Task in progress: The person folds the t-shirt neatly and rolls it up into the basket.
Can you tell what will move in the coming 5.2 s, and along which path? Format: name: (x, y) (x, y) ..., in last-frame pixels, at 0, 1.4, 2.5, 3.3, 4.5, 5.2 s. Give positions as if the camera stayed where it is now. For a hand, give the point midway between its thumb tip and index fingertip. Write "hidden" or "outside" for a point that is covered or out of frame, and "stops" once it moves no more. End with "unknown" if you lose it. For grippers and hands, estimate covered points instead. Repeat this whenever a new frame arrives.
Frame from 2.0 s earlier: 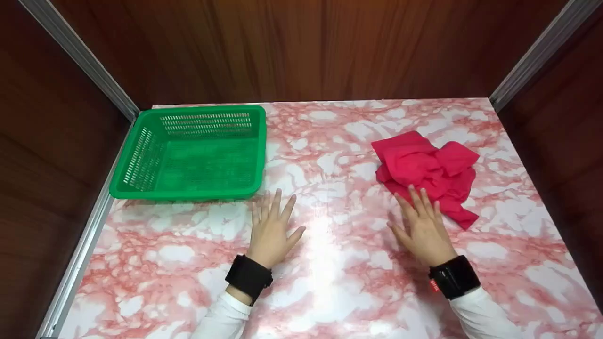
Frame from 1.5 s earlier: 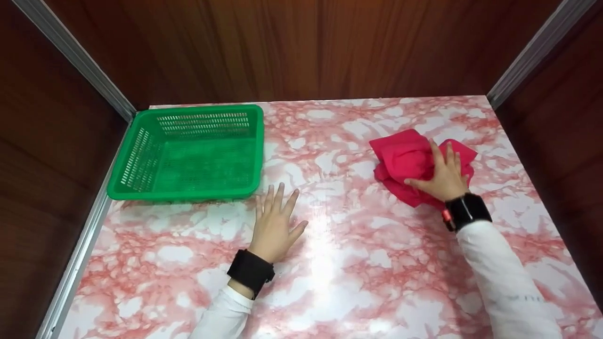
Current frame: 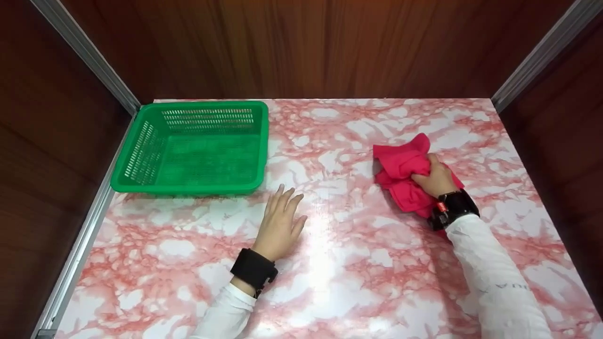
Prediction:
red t-shirt: (409, 175) (346, 215) (344, 214) (347, 210) (362, 201) (382, 201)
left hand: (309, 203) (302, 233) (287, 177) (334, 207) (296, 183) (284, 171)
right hand: (423, 164) (416, 189) (392, 198) (390, 182) (441, 156) (496, 163)

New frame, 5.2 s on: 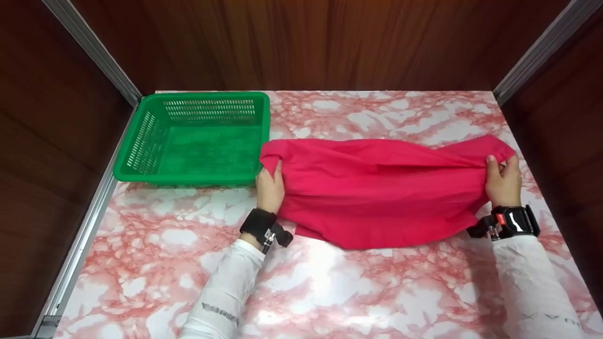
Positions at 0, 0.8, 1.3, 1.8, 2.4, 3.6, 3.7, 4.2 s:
red t-shirt: (382, 191) (378, 201) (381, 203) (381, 204) (382, 209) (381, 196) (380, 195) hidden
left hand: (285, 161) (306, 151) (318, 136) (320, 143) (322, 149) (311, 125) (309, 122) unknown
right hand: (497, 154) (475, 148) (466, 129) (437, 172) (457, 173) (465, 137) (465, 133) unknown

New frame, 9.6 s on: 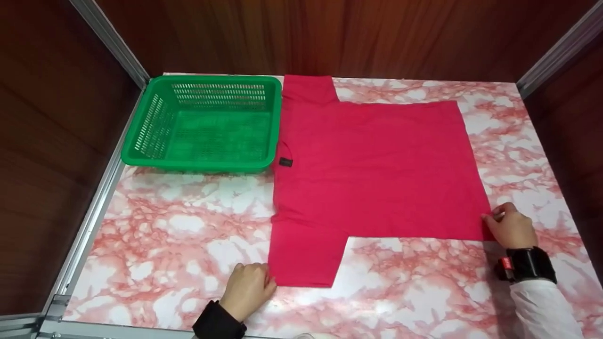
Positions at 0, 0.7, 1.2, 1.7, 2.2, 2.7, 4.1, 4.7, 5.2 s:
red t-shirt: (373, 169) (373, 169) (373, 172) (375, 172) (376, 166) (375, 156) (370, 155) (369, 164) (370, 173)
left hand: (273, 277) (286, 276) (287, 272) (285, 241) (286, 196) (298, 137) (311, 183) (309, 192) (308, 204)
right hand: (493, 213) (484, 230) (488, 225) (489, 225) (497, 205) (495, 172) (445, 185) (448, 196) (452, 209)

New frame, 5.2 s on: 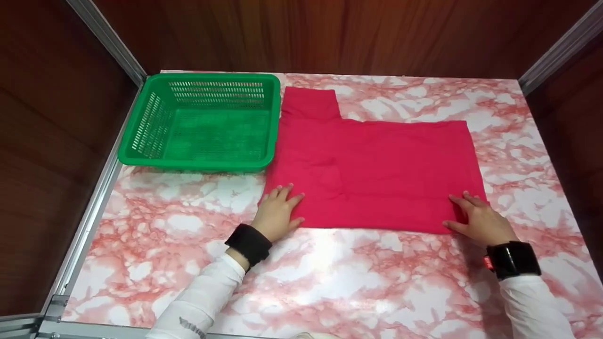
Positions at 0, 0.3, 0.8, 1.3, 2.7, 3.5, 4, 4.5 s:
red t-shirt: (370, 172) (372, 177) (373, 186) (373, 192) (373, 199) stops
left hand: (308, 204) (308, 208) (308, 218) (308, 226) (330, 161) (312, 111) (307, 110) (306, 111)
right hand: (452, 208) (454, 211) (460, 215) (461, 220) (462, 176) (459, 145) (451, 143) (451, 142)

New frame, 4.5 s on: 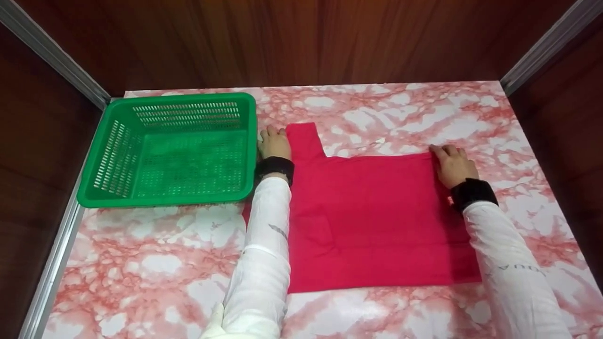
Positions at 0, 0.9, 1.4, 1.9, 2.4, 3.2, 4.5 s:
red t-shirt: (362, 218) (366, 218) (369, 224) (368, 241) (365, 240) (364, 238) (366, 228)
left hand: (286, 129) (291, 119) (288, 149) (285, 232) (307, 274) (330, 253) (327, 235)
right hand: (440, 152) (452, 151) (463, 161) (470, 203) (434, 220) (390, 233) (391, 228)

